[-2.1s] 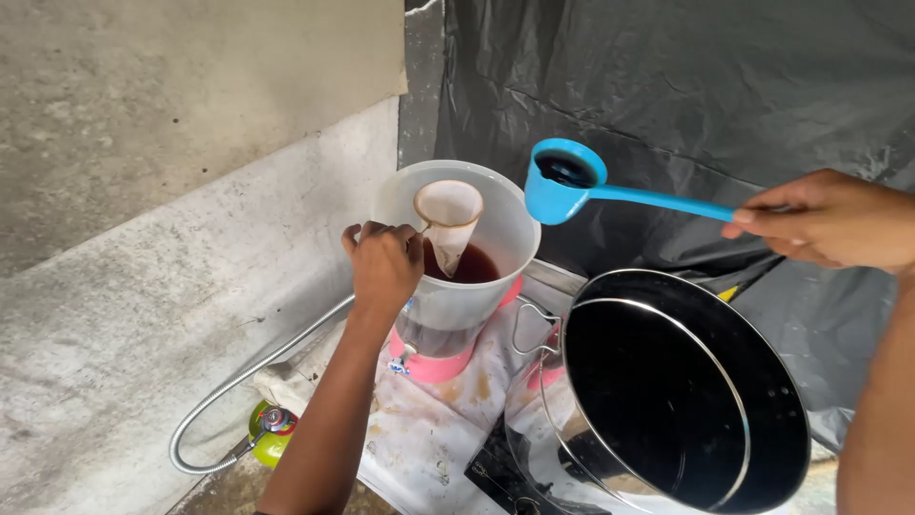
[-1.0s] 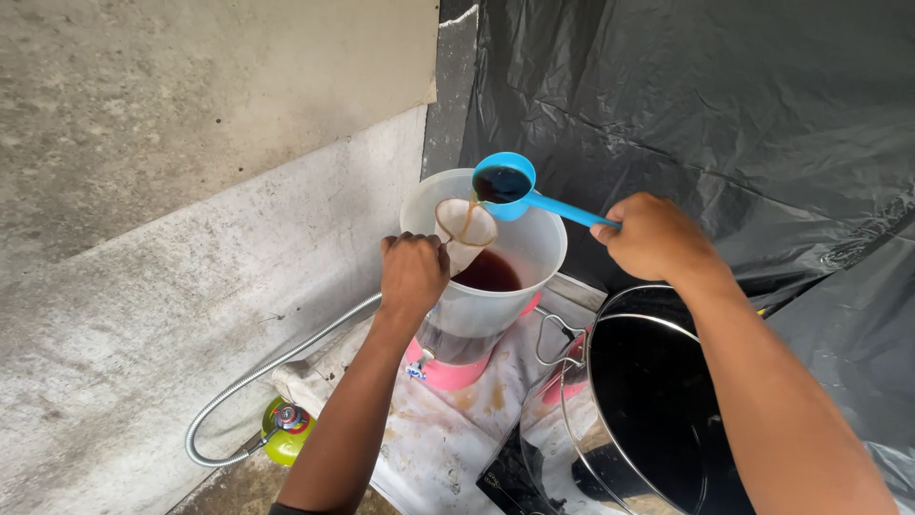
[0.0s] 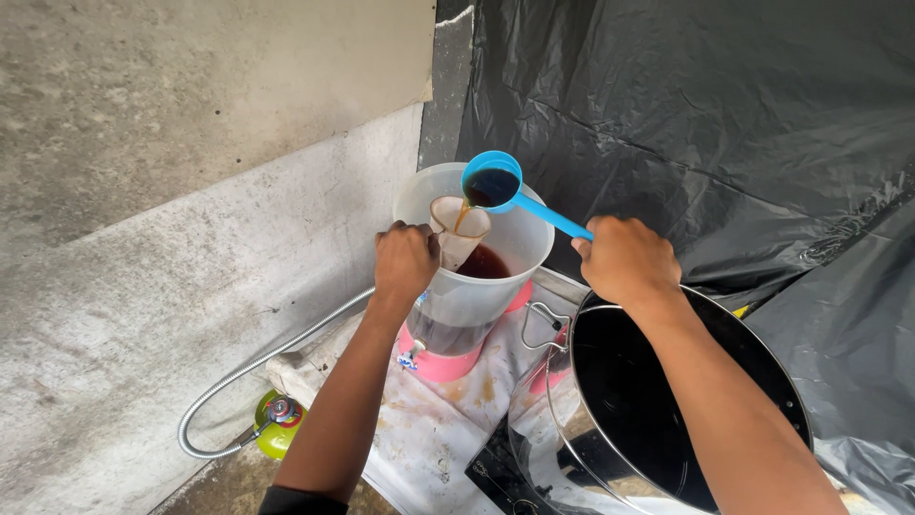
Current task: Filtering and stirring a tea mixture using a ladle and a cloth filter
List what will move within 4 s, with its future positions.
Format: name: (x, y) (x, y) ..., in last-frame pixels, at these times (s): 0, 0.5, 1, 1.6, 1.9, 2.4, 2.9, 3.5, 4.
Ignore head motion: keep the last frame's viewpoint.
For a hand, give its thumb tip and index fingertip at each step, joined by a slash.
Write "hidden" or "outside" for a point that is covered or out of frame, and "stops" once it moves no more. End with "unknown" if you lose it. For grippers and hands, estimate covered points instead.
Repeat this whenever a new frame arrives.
right hand: (584, 246)/(591, 240) (584, 251)/(594, 240) (589, 254)/(600, 244) (592, 256)/(604, 238) (595, 258)/(608, 240) (597, 257)/(611, 237) (598, 260)/(611, 239) stops

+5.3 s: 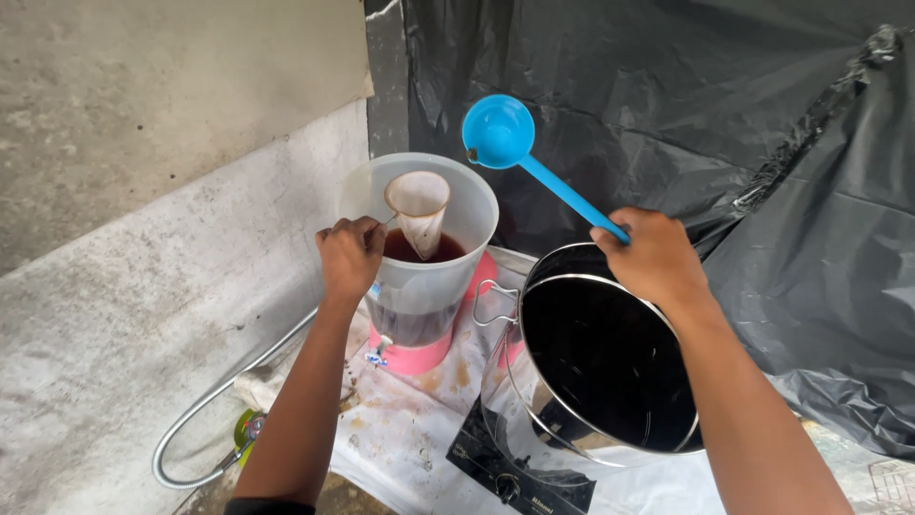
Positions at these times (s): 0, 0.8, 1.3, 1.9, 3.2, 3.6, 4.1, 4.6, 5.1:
blue plastic ladle: (523, 159) (631, 335) (599, 350) (595, 356) (617, 348) (601, 359) stops
cloth filter with wire handle: (419, 209) (424, 196) (434, 202) stops
left hand: (380, 230)/(380, 235) (380, 223)/(387, 231) (398, 222)/(394, 228) stops
right hand: (593, 238)/(602, 231) (736, 394)/(736, 391) (681, 384)/(679, 385) (665, 384)/(657, 396) (681, 392)/(679, 390) (672, 374)/(666, 378) (662, 369)/(659, 385) (665, 380)/(659, 388) (667, 382)/(657, 382)

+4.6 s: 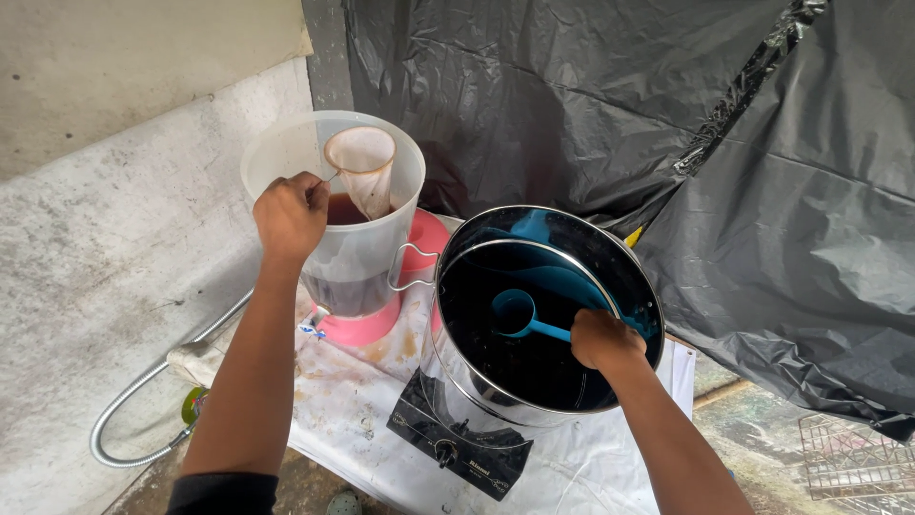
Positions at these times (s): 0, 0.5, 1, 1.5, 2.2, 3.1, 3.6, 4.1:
blue plastic ladle: (533, 323) (533, 323) (533, 324) (533, 326) (531, 328) (544, 315) (542, 298) (549, 290)
right hand: (590, 337)/(588, 346) (591, 339)/(585, 340) (591, 342)/(587, 339) (586, 347)/(580, 338) (585, 343)/(578, 347) (604, 335)/(619, 327) (602, 343)/(611, 326) (621, 338)/(620, 332)

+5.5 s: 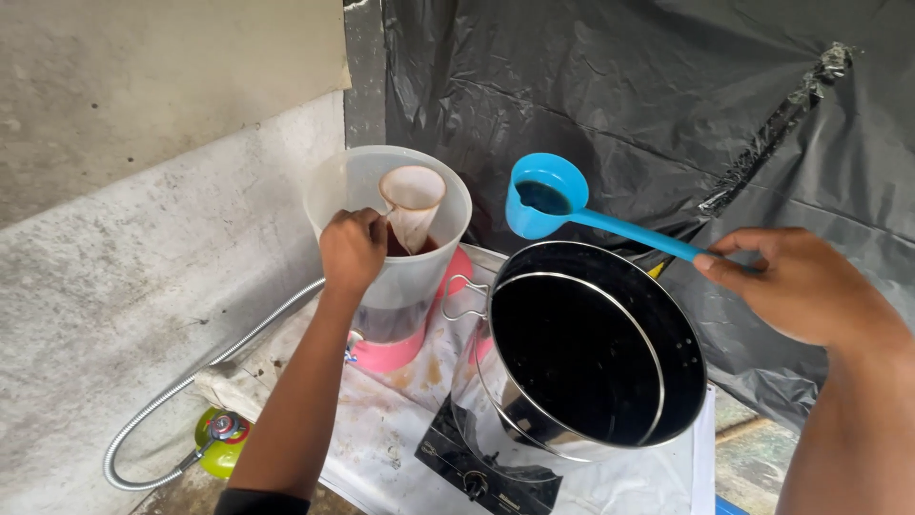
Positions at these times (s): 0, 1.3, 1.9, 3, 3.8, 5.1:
blue plastic ladle: (573, 213) (435, 144) (437, 142) (439, 143) (438, 139) (478, 136)
cloth filter with wire handle: (412, 202) (393, 194) (395, 192) (397, 195) (399, 195) (401, 188)
right hand: (701, 259)/(706, 274) (505, 188)/(514, 181) (510, 187)/(520, 177) (515, 199)/(533, 185) (518, 200)/(540, 191) (542, 218)/(556, 210)

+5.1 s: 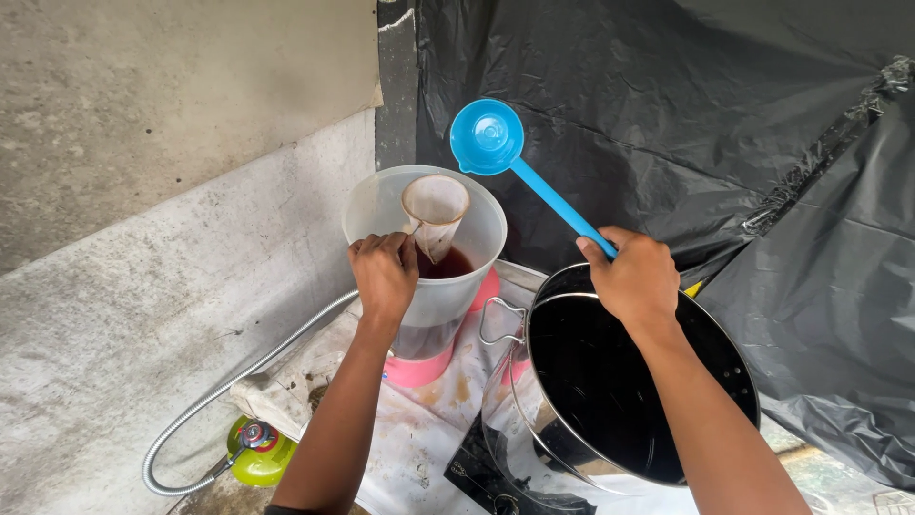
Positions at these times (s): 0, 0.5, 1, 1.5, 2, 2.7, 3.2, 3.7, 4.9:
blue plastic ladle: (515, 163) (566, 196) (632, 267) (622, 327) (612, 336) (619, 322) (565, 249) (471, 246) (446, 215)
cloth filter with wire handle: (435, 213) (434, 207) (435, 175) (428, 184) (422, 182) (419, 185) (415, 178) (416, 158) (416, 147)
left hand: (405, 242)/(407, 248) (404, 237)/(404, 240) (392, 208)/(400, 225) (385, 218)/(392, 235) (382, 218)/(387, 237) (379, 216)/(382, 226) (375, 205)/(381, 224) (377, 191)/(381, 199) (358, 184)/(372, 194)
right hand: (581, 247)/(595, 237) (658, 287)/(648, 303) (740, 375)/(715, 385) (719, 406)/(722, 420) (701, 418)/(706, 426) (724, 427)/(717, 426) (674, 340)/(650, 341) (564, 290)/(564, 308) (520, 257)/(515, 279)

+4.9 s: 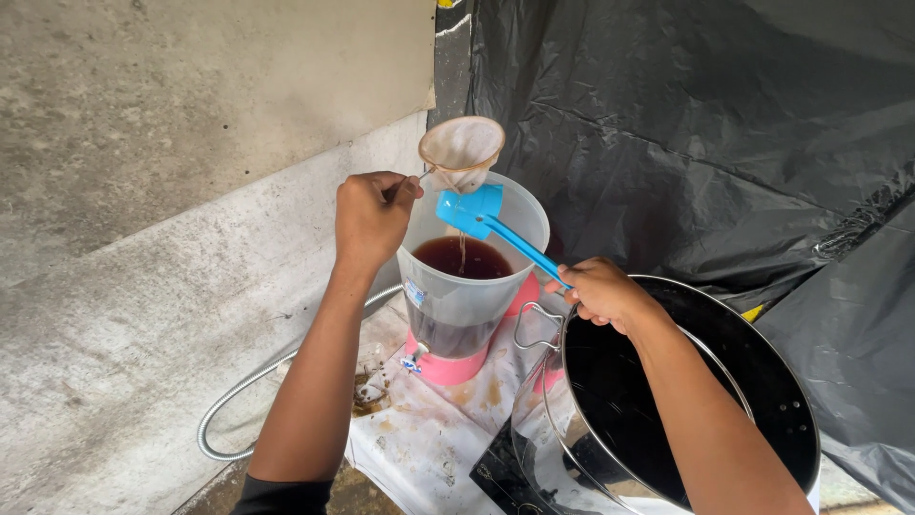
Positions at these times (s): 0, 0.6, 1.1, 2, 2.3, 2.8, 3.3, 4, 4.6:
blue plastic ladle: (488, 220) (498, 211) (511, 207) (513, 205) (513, 205) (512, 206) (515, 201) (520, 195) (530, 188)
cloth filter with wire handle: (462, 152) (465, 164) (470, 165) (470, 170) (466, 173) (465, 176) (467, 177) (466, 158) (440, 147)
left hand: (404, 186)/(416, 196) (408, 200)/(418, 208) (411, 198)/(422, 206) (413, 202)/(424, 210) (411, 206)/(420, 212) (414, 210)/(422, 216) (417, 211)/(424, 217) (411, 199)/(420, 208) (390, 194)/(399, 199)
right hand: (560, 266)/(553, 289) (572, 268)/(558, 288) (585, 264)/(571, 285) (590, 264)/(578, 281) (590, 267)/(578, 284) (591, 272)/(579, 287) (596, 271)/(585, 289) (597, 266)/(588, 285) (598, 270)/(606, 264)

